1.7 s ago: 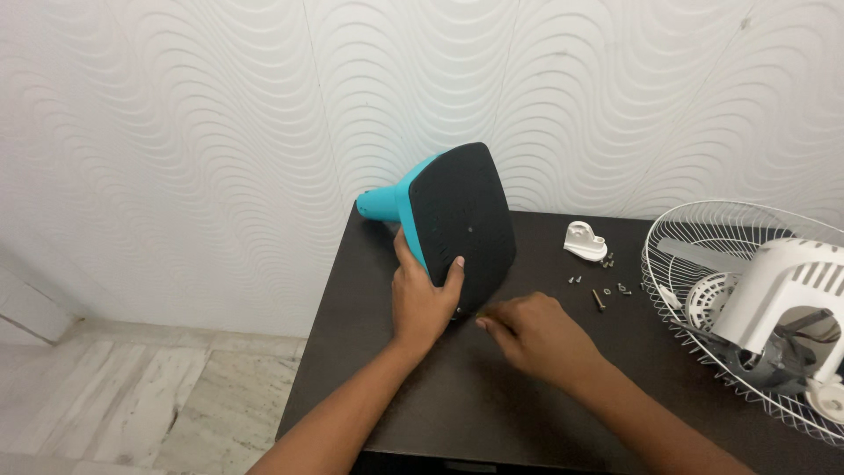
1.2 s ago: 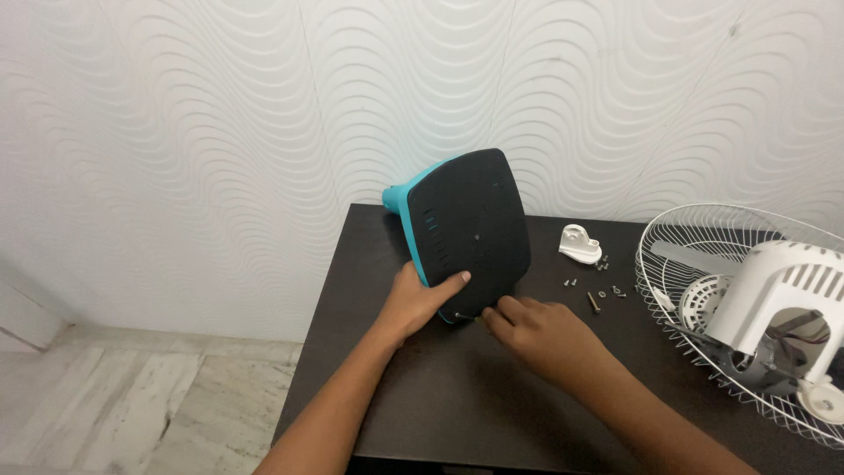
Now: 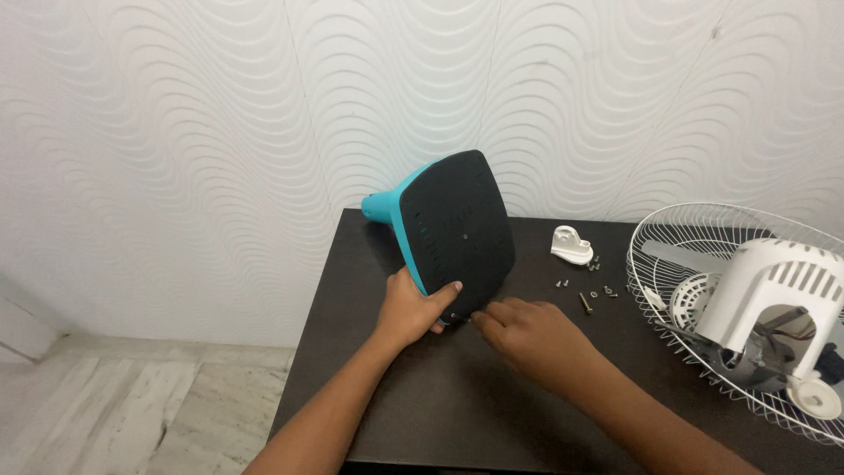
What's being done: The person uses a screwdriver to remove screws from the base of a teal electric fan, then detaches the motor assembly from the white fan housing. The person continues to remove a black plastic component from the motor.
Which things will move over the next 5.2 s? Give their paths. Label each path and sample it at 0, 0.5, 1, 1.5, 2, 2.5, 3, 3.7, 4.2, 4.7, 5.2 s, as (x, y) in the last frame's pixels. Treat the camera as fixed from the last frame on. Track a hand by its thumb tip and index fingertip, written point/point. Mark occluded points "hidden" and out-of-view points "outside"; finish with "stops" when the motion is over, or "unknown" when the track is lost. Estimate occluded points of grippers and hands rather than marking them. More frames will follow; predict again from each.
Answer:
teal fan base with black bottom plate: (450, 230) (448, 229) (452, 235) (440, 246) (428, 250) (425, 249) (440, 246) (454, 250) stops
yellow-handled screwdriver: (472, 321) (471, 320) (502, 339) (534, 349) stops
small silver screw: (452, 315) (452, 315) (445, 319) (415, 327) (393, 327) (389, 327) (418, 326) (439, 332) stops
small silver screw: (558, 284) (558, 284) (558, 284) (558, 284) (558, 284) (560, 287) (527, 296) stops
left hand: (458, 284)/(444, 281) (457, 282)/(443, 276) (453, 290)/(443, 283) (426, 275)/(400, 261) (400, 256)/(386, 221) (396, 251)/(372, 220) (429, 290)/(401, 252) (448, 307)/(419, 261) (452, 310)/(422, 263) stops
right hand: (488, 336)/(478, 317) (472, 330)/(471, 323) (490, 343)/(497, 340) (553, 296)/(556, 286) (551, 304)/(559, 266) (556, 296)/(564, 287) (527, 305)/(524, 298) stops

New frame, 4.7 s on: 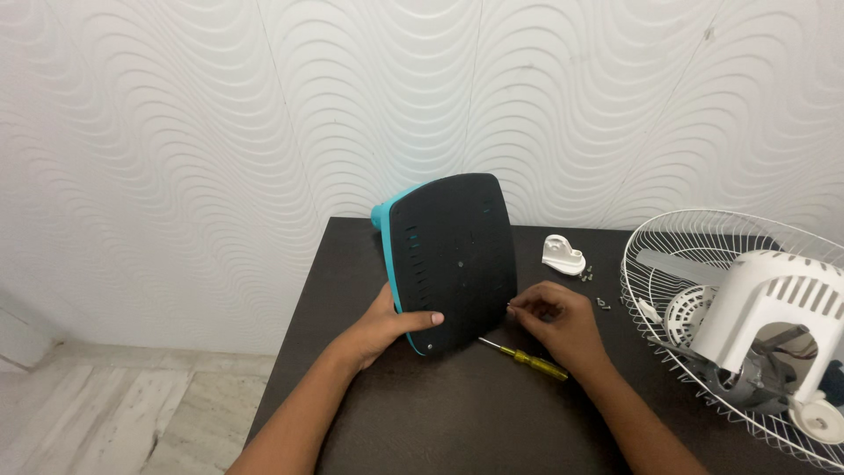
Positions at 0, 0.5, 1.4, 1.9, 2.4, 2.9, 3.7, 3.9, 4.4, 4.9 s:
yellow-handled screwdriver: (525, 359) (525, 359) (525, 359) (525, 359) (529, 359) (559, 324) (554, 319) stops
right hand: (514, 314)/(512, 307) (517, 315)/(512, 305) (515, 316)/(511, 304) (510, 313)/(511, 307) (534, 368)/(546, 357) (564, 341)/(563, 320) (558, 330)/(560, 315) (555, 323)/(563, 310) (549, 331)/(565, 316) (549, 331)/(561, 310)

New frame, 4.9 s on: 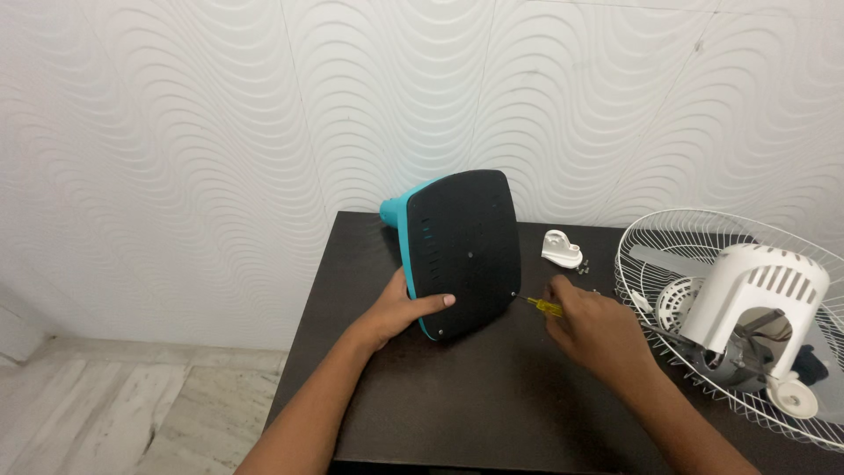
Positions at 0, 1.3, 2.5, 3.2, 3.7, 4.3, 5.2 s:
right hand: (547, 317)/(559, 298) (550, 314)/(559, 294) (550, 315)/(554, 285) (540, 314)/(551, 299) (538, 316)/(543, 301) (539, 311)/(550, 301) (532, 315)/(537, 304)

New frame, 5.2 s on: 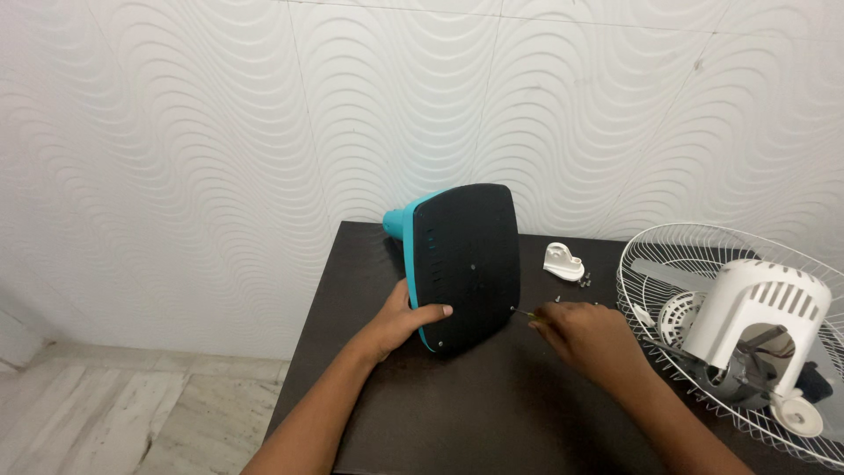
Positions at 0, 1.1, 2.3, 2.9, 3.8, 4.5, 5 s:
teal fan base with black bottom plate: (460, 264) (461, 266) (463, 268) (464, 269) (451, 277) (457, 280) (435, 262)
yellow-handled screwdriver: (538, 317) (542, 314) (540, 328) (558, 351) (571, 362) stops
small silver screw: (440, 343) (443, 346) (440, 350) (430, 346) (416, 355) (452, 364) (493, 258)
small silver screw: (512, 309) (513, 310) (514, 316) (511, 323) (499, 330) (524, 304) (472, 195)
left hand: (447, 312)/(433, 279) (445, 319)/(434, 277) (442, 316)/(430, 277) (437, 311)/(422, 279) (360, 196)/(355, 186) (453, 216)/(449, 181) (416, 293)/(386, 258)
right hand: (535, 326)/(540, 315) (533, 312)/(543, 320) (531, 328)/(533, 320) (541, 352)/(545, 345) (554, 304)/(555, 298) (560, 296)/(550, 285) (546, 296)/(551, 287)

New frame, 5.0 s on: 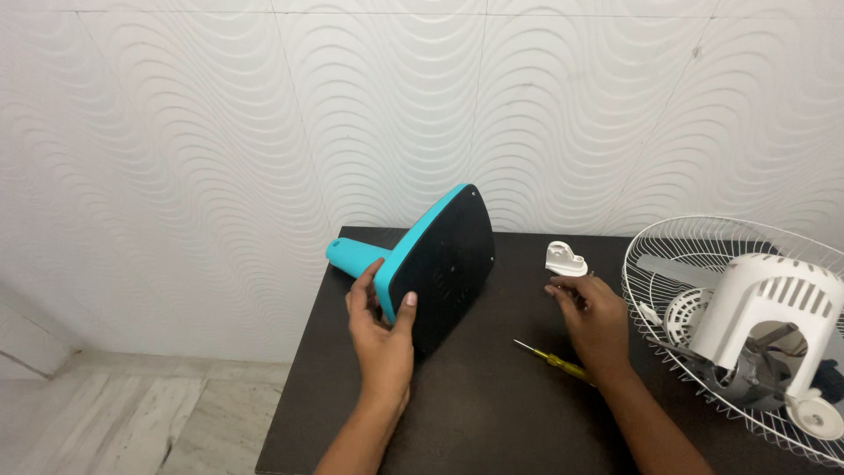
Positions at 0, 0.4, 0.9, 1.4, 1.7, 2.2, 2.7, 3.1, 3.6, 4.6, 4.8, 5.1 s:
teal fan base with black bottom plate: (433, 264) (441, 258) (479, 239) (463, 234) (471, 238) (470, 241) (471, 241) (471, 242) (466, 242) (450, 233) (454, 236) (457, 237)
yellow-handled screwdriver: (557, 362) (557, 362) (557, 362) (557, 362) (557, 362) (557, 362) (557, 362) (557, 362) (557, 362) (510, 336) (502, 337) (502, 333)
small silver screw: (492, 257) (495, 255) (546, 238) (532, 221) (538, 231) (532, 235) (531, 238) (529, 239) (524, 237) (502, 229) (506, 234) (510, 235)
small silver screw: (472, 193) (481, 188) (521, 171) (494, 155) (508, 162) (509, 167) (510, 168) (514, 170) (506, 171) (485, 157) (492, 163) (499, 164)
small silver screw: (550, 289) (487, 312) (479, 314) (471, 321) (471, 321) (471, 323) (471, 320) (470, 322) (467, 321) (456, 311) stops
left hand: (414, 296)/(383, 261) (439, 318)/(401, 283) (469, 297)/(448, 281) (457, 293)/(438, 268) (463, 297)/(443, 271) (463, 299)/(443, 271) (465, 300)/(444, 277) (466, 300)/(443, 280) (463, 298)/(440, 282) (453, 288)/(427, 277) (454, 291)/(430, 279) (458, 292)/(434, 281)
right hand: (550, 293)/(554, 284) (491, 320)/(491, 311) (481, 322)/(477, 312) (478, 328)/(475, 321) (475, 329)/(474, 321) (477, 331)/(476, 320) (475, 331)/(476, 322) (470, 329)/(476, 323) (487, 335)/(494, 311) (506, 337)/(501, 321) (499, 337)/(493, 321) (500, 337)/(494, 322)

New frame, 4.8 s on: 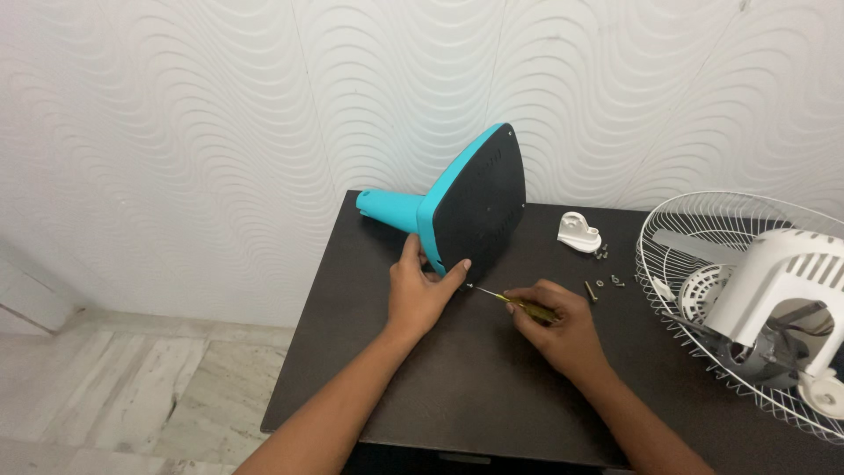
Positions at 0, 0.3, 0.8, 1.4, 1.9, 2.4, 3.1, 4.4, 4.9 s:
right hand: (511, 310)/(505, 294) (511, 310)/(505, 295) (509, 305)/(504, 297) (506, 312)/(510, 303) (511, 314)/(516, 304) (510, 316)/(517, 303) (511, 319)/(521, 308) (510, 319)/(518, 304) (507, 320)/(514, 305)

